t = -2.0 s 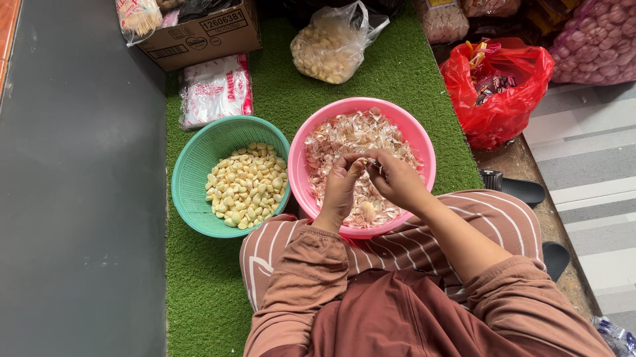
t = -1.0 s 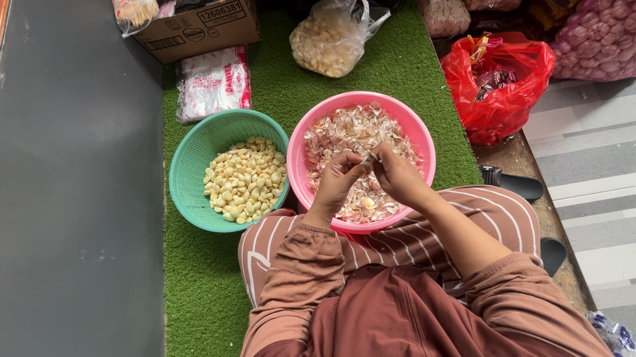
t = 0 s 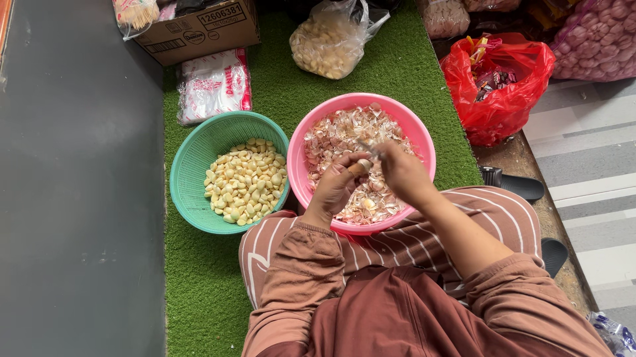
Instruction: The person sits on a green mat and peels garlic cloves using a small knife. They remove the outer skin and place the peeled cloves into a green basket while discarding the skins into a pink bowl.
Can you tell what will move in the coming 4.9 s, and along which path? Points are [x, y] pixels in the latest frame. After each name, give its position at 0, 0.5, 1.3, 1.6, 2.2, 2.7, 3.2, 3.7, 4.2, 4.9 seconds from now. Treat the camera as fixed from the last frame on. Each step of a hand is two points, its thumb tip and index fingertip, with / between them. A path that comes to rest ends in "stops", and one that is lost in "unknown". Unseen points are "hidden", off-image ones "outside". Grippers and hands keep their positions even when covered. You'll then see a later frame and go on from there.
small knife: [370, 150] [364, 169] [369, 147] [376, 160] [359, 163] [358, 164] [378, 156] [362, 159] [371, 145] [370, 161]
garlic clove: [364, 165] [352, 154] [363, 162] [351, 150] [353, 153] [350, 155] [350, 154] [351, 155] [362, 158] [349, 152]
left hand: [362, 164]/[366, 156] [349, 160]/[346, 149] [361, 168]/[360, 150] [346, 155]/[346, 140] [353, 161]/[348, 146] [353, 163]/[347, 150] [350, 158]/[346, 145] [353, 161]/[349, 150] [356, 166]/[357, 148] [346, 154]/[343, 148]
right hand: [381, 158]/[379, 151] [378, 180]/[364, 146] [381, 158]/[373, 141] [375, 166]/[368, 140] [369, 175]/[363, 153] [368, 173]/[362, 163] [381, 166]/[378, 141] [374, 166]/[366, 155] [383, 158]/[379, 144] [379, 174]/[370, 142]

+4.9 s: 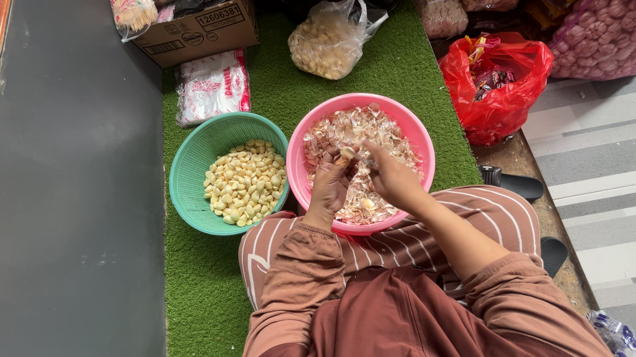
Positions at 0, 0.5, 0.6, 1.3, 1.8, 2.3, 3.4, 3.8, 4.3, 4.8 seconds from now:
small knife: [369, 162] [357, 159] [363, 152] [382, 144] [382, 146] [379, 137] [378, 165] [390, 142] [385, 146] [375, 159]
garlic clove: hidden hidden hidden hidden hidden hidden [363, 166] [352, 160] [355, 161] [358, 162]
left hand: [345, 156]/[342, 150] [352, 158]/[348, 149] [357, 163]/[355, 154] [232, 164]/[219, 169] [372, 198]/[371, 189] [378, 194]/[376, 184] [363, 169]/[360, 163] [355, 159]/[351, 158] [372, 178]/[371, 176] [359, 162]/[360, 150]
right hand: [378, 175]/[368, 143] [372, 176]/[364, 157] [377, 160]/[373, 152] [390, 155]/[394, 150] [382, 156]/[384, 153] [381, 155]/[385, 131] [366, 174]/[377, 170] [370, 154]/[372, 155] [370, 160]/[373, 158] [370, 162]/[365, 152]

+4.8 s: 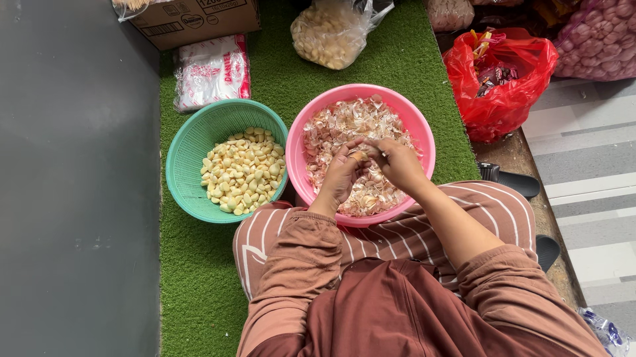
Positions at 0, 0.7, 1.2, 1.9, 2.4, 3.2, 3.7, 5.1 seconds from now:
small knife: [378, 151] [373, 144] [367, 145] [365, 141] [370, 141] [372, 150] [361, 150] [369, 152]

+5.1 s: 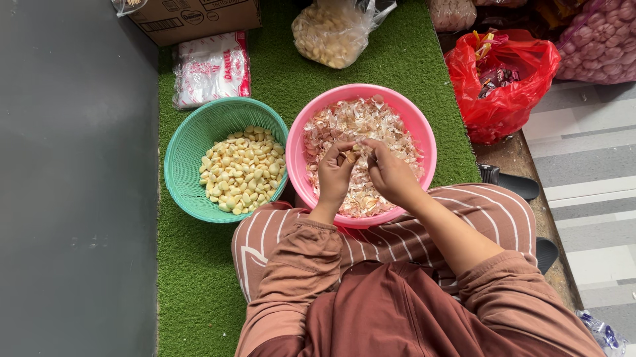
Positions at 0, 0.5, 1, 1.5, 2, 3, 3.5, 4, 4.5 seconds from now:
small knife: [370, 153] [374, 149] [370, 151] [362, 147] [372, 149] [373, 143] [376, 148] [364, 156] [384, 148]
right hand: [371, 164]/[367, 142] [375, 158]/[375, 142] [372, 162]/[368, 139] [370, 163]/[369, 144] [371, 157]/[372, 147] [373, 157]/[371, 146] [365, 160]/[379, 161] [371, 166]/[371, 146] [382, 155]/[382, 138]

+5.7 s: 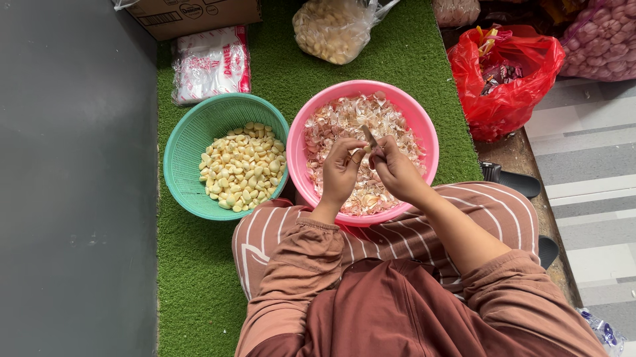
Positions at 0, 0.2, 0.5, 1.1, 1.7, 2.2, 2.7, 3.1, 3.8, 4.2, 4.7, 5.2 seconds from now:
small knife: [371, 140] [374, 139] [376, 150] [366, 155] [364, 153] [392, 145] [366, 151] [378, 140] [364, 154] [363, 150] [365, 151] [385, 142]
garlic clove: [366, 149] [368, 148] [364, 149] [358, 152] [358, 153] [354, 146] [360, 154] [365, 150] [360, 151] [359, 152] [360, 152] [334, 142]
left hand: [365, 152]/[366, 145] [369, 156]/[369, 144] [367, 152]/[366, 143] [363, 154]/[361, 144] [364, 155]/[363, 146] [356, 150]/[353, 139] [365, 155]/[364, 147] [365, 154]/[364, 145] [363, 153]/[359, 147] [365, 154]/[360, 147] [366, 156]/[363, 149] [336, 144]/[335, 137]
right hand: [376, 159]/[377, 152] [377, 158]/[378, 149] [375, 157]/[378, 145] [377, 165]/[374, 145] [372, 165]/[372, 151] [387, 148]/[389, 132] [376, 159]/[375, 144] [377, 155]/[377, 145] [372, 166]/[373, 142] [375, 163]/[372, 148] [378, 163]/[374, 147] [387, 152]/[384, 134]

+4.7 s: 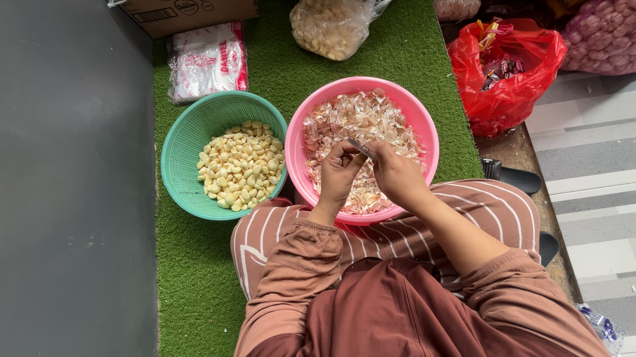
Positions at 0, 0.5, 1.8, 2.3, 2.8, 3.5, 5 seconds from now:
small knife: [363, 150] [382, 141] [369, 143] [373, 151] [377, 142] [385, 138] [375, 144]
garlic clove: [358, 152] [332, 141] hidden hidden hidden hidden hidden
left hand: [363, 155]/[361, 148] [334, 143]/[332, 137] [356, 152]/[353, 143] [361, 155]/[359, 148] [363, 153]/[367, 142] [348, 148]/[357, 143] [363, 153]/[366, 147]
right hand: [376, 162]/[371, 146] [385, 150]/[381, 133] [374, 159]/[370, 136] [370, 159]/[372, 145] [375, 157]/[375, 148] [386, 147]/[388, 141] [376, 153]/[377, 142]

